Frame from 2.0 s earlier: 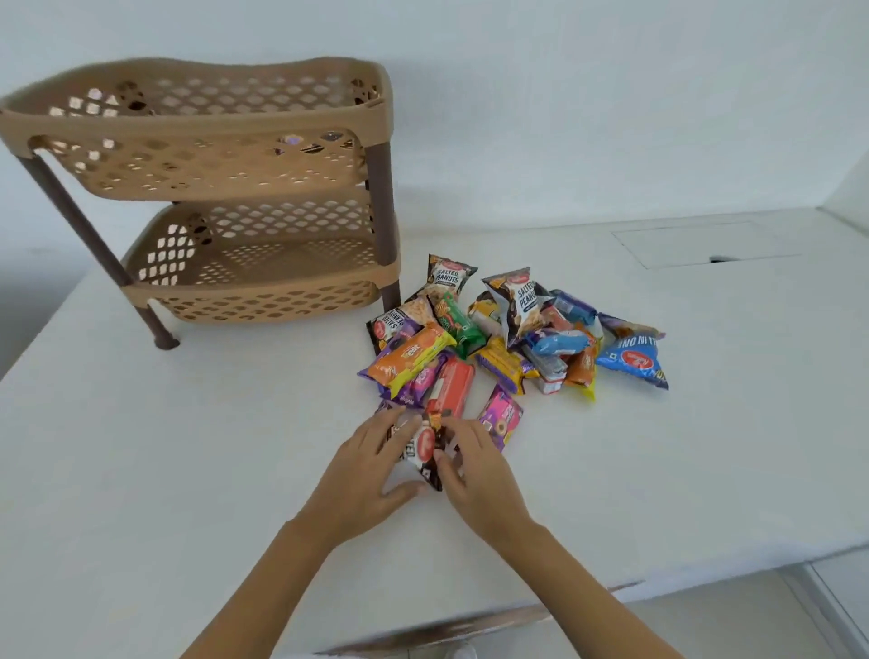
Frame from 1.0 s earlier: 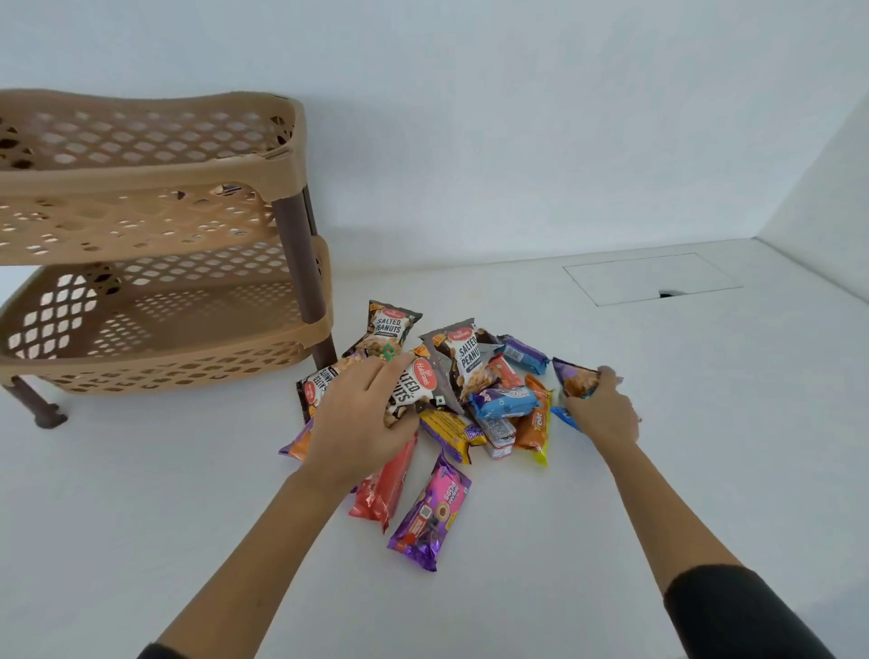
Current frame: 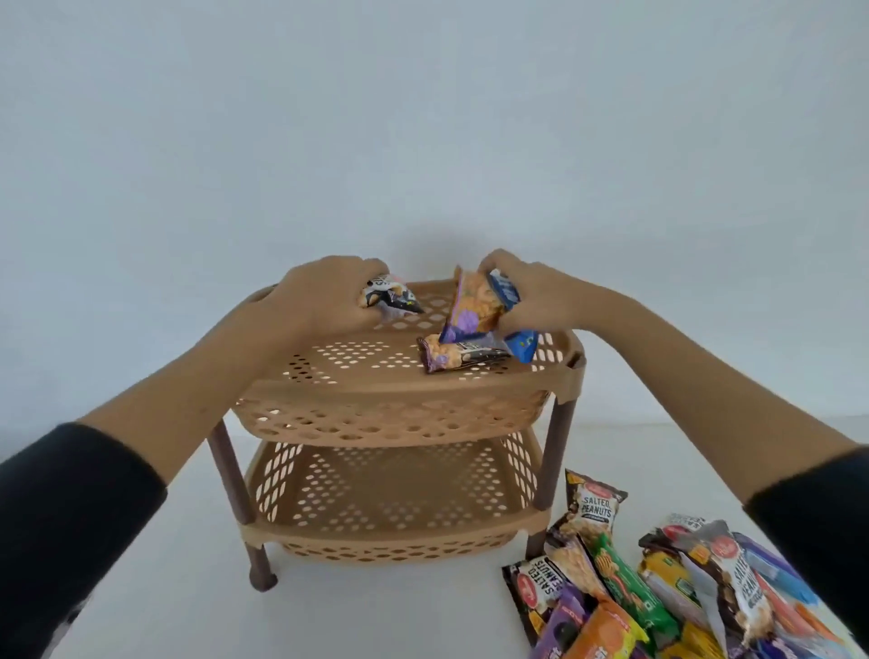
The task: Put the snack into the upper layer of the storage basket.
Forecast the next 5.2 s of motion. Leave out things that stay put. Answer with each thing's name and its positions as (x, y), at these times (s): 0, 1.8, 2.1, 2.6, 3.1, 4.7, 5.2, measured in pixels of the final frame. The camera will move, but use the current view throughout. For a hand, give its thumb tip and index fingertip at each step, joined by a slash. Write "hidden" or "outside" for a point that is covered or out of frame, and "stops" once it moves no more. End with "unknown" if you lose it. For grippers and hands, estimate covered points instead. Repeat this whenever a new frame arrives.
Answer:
salted peanuts packet: (390, 295) (391, 349) (378, 342) stops
blue All In One snack packet: (481, 304) (477, 379) (467, 375) (476, 380) stops
orange and yellow biscuit pack: (607, 635) (607, 635) (607, 635) (607, 635) (614, 645) (384, 383) (381, 388)
red biscuit pack: outside outside outside outside outside (404, 313) (380, 369)
left hand: (394, 308)/(386, 283) (410, 350)/(411, 310) (413, 311)/(404, 272) (457, 407)/(468, 379) outside/(583, 611) (374, 392)/(385, 374) unknown
right hand: (497, 342)/(478, 288) (477, 392)/(473, 389) (480, 385)/(467, 384) (624, 364)/(618, 347) outside/(643, 646) (397, 326)/(401, 289) (377, 381)/(365, 352)

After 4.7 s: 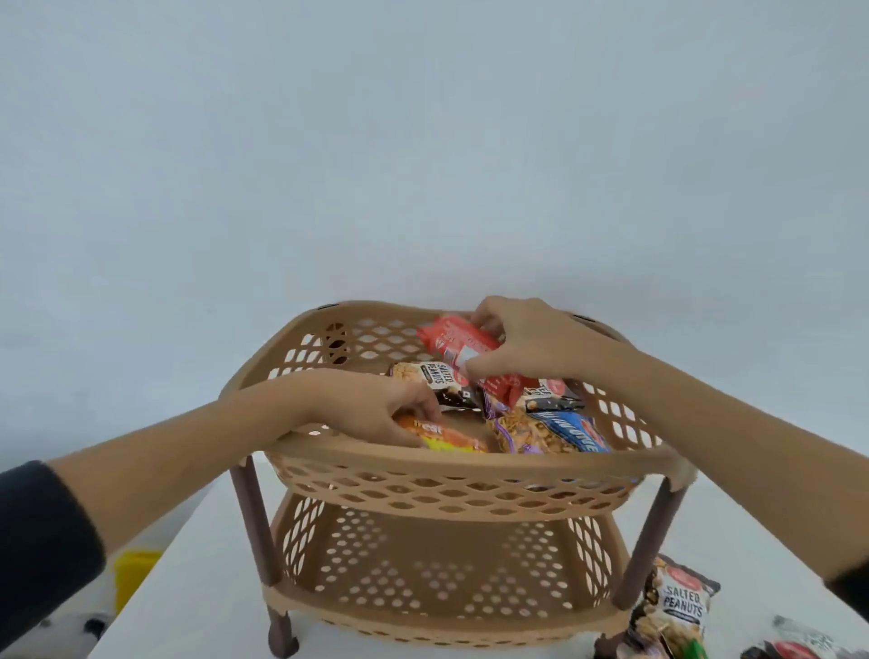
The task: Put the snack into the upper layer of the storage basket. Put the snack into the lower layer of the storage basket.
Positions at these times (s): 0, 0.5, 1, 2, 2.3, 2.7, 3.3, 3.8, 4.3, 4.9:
orange and yellow biscuit pack: (441, 436) (436, 441) (431, 446) (423, 468) stops
red biscuit pack: (468, 353) (432, 413) (435, 419) (438, 412) stops
dark purple biscuit pack: hidden hidden hidden outside outside outside (440, 402) (337, 411) (338, 413) (337, 453)
pink and purple biscuit pack: outside outside outside outside outside outside (628, 387) (473, 349) (473, 365) (554, 340)
right hand: (462, 370)/(466, 324) (431, 432)/(417, 393) (432, 428)/(415, 390) outside outside outside (612, 404)/(612, 391) (458, 364)/(482, 359) (455, 375)/(485, 375) (553, 358)/(582, 363)

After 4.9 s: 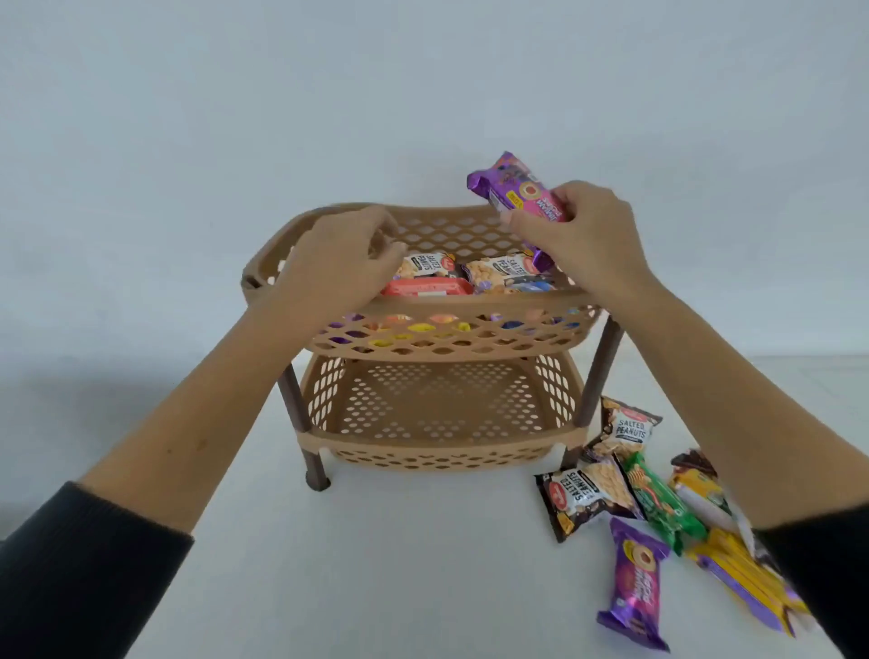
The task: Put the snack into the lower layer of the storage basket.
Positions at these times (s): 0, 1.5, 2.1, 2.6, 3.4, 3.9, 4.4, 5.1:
pink and purple biscuit pack: (517, 198) (497, 424) (492, 425) (491, 423) (507, 421) stops
light blue and purple biscuit pack: (839, 565) (839, 565) (839, 565) (839, 565) (839, 565) (835, 563) (847, 545) (479, 202)
left hand: (413, 246)/(410, 241) (435, 503)/(431, 443) (435, 503)/(431, 442) (434, 505)/(431, 442) (553, 611)/(533, 569) (559, 615)/(535, 569) (553, 603)/(534, 556) (301, 292)/(308, 278)
right hand: (515, 209)/(541, 218) (517, 426)/(499, 411) (513, 427)/(499, 426) (511, 423)/(490, 389) (649, 584)/(656, 576) (798, 559)/(811, 515) (827, 552)/(829, 520) (454, 218)/(450, 195)

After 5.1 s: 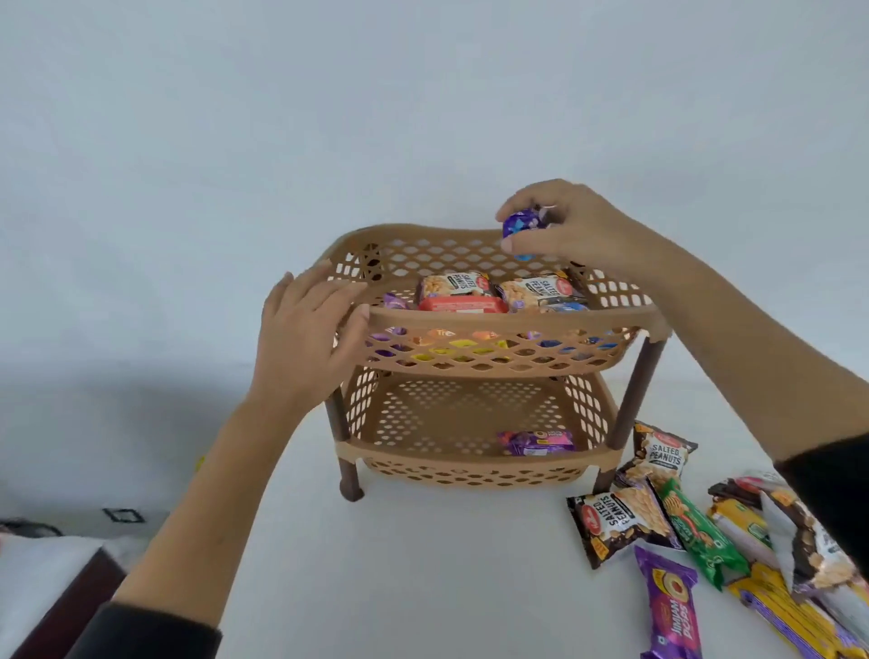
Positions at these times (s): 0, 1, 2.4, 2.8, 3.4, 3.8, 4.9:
light blue and purple biscuit pack: (524, 228) (390, 288) stops
pink and purple biscuit pack: (671, 607) (671, 607) (671, 607) (671, 607) (667, 610) (673, 612) (514, 399)
left hand: (356, 307)/(360, 295) (341, 301)/(357, 305) (338, 299)/(357, 306) (410, 433)/(421, 405) (559, 642)/(552, 608) (562, 656)/(554, 606) (460, 476)/(456, 452)
right hand: (501, 243)/(497, 221) (383, 291)/(368, 286) (404, 244)/(395, 243) (583, 290)/(569, 286) (646, 622)/(695, 599) (678, 643)/(687, 644) (530, 410)/(538, 394)

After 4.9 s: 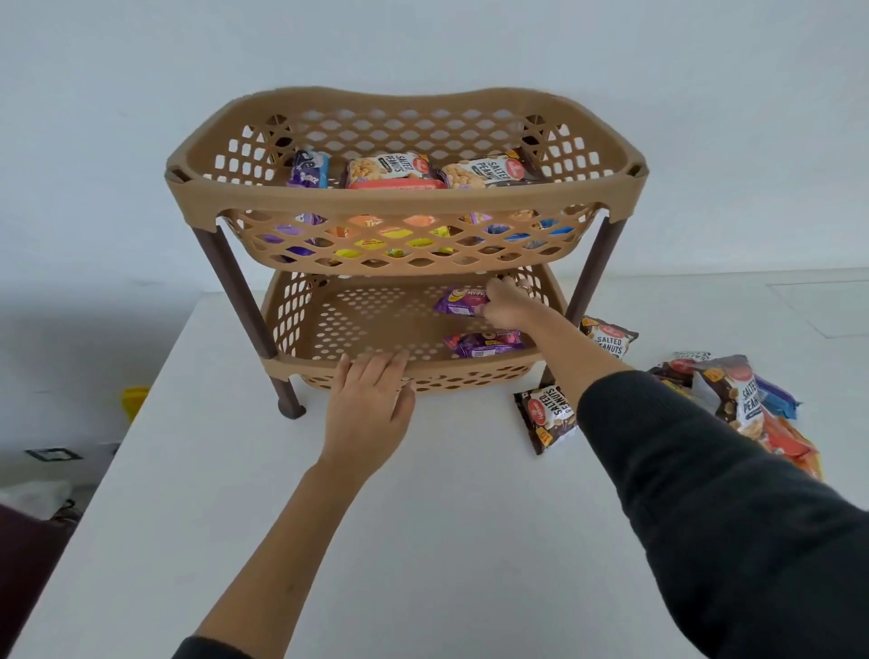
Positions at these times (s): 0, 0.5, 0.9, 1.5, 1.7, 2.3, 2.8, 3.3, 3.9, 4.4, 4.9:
pink and purple biscuit pack: (463, 302) (468, 317) (476, 316) stops
green biscuit pack: (628, 403) (628, 403) (628, 403) (616, 381) (606, 386) (596, 365) (446, 278) (461, 285) stops
left hand: (406, 384)/(401, 360) (407, 384)/(401, 358) (405, 389)/(401, 358) (397, 405)/(398, 363) (400, 408)/(398, 364) (393, 420)/(398, 362) (393, 417)/(399, 358) (391, 414)/(399, 356) (391, 410)/(397, 359) (389, 409)/(395, 361) (430, 415)/(423, 361)
right hand: (480, 311)/(488, 294) (508, 318)/(482, 295) (491, 309)/(467, 277) (625, 430)/(615, 399) (630, 432)/(639, 402) (595, 392)/(618, 364) (464, 294)/(457, 257) (474, 296)/(466, 269) (461, 280)/(454, 247) (590, 424)/(569, 415) (698, 510)/(715, 471)

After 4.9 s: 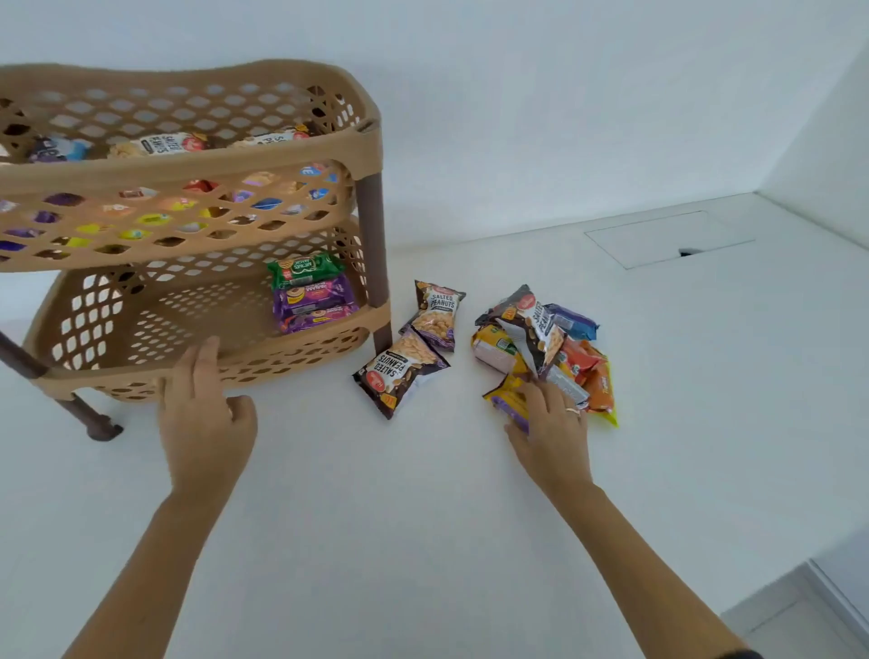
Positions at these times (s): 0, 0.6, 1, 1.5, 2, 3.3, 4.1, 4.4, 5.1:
yellow and purple biscuit pack: (511, 401) (553, 445) (518, 417) (319, 353) (285, 291) (225, 312) (233, 312) stops
yellow and white biscuit pack: (496, 348) (506, 362) (479, 378) (207, 315) (244, 344) (230, 340) stops
salted peanuts packet: (399, 371) (399, 371) (399, 371) (399, 371) (399, 371) (399, 371) (399, 371) (399, 371) (419, 403)
left hand: (230, 401)/(216, 348) (484, 384)/(490, 347) (485, 409)/(458, 373) (220, 336)/(201, 309) (230, 366)/(238, 342) (185, 356)/(187, 366) (176, 354)/(185, 359) (260, 413)/(264, 379) (424, 436)/(404, 393)
right hand: (515, 432)/(524, 396) (545, 465)/(553, 419) (501, 449)/(516, 393) (307, 379)/(326, 325) (277, 311)/(302, 270) (235, 329)/(229, 290) (280, 309)/(273, 291) (427, 377)/(419, 361) (470, 442)/(462, 412)

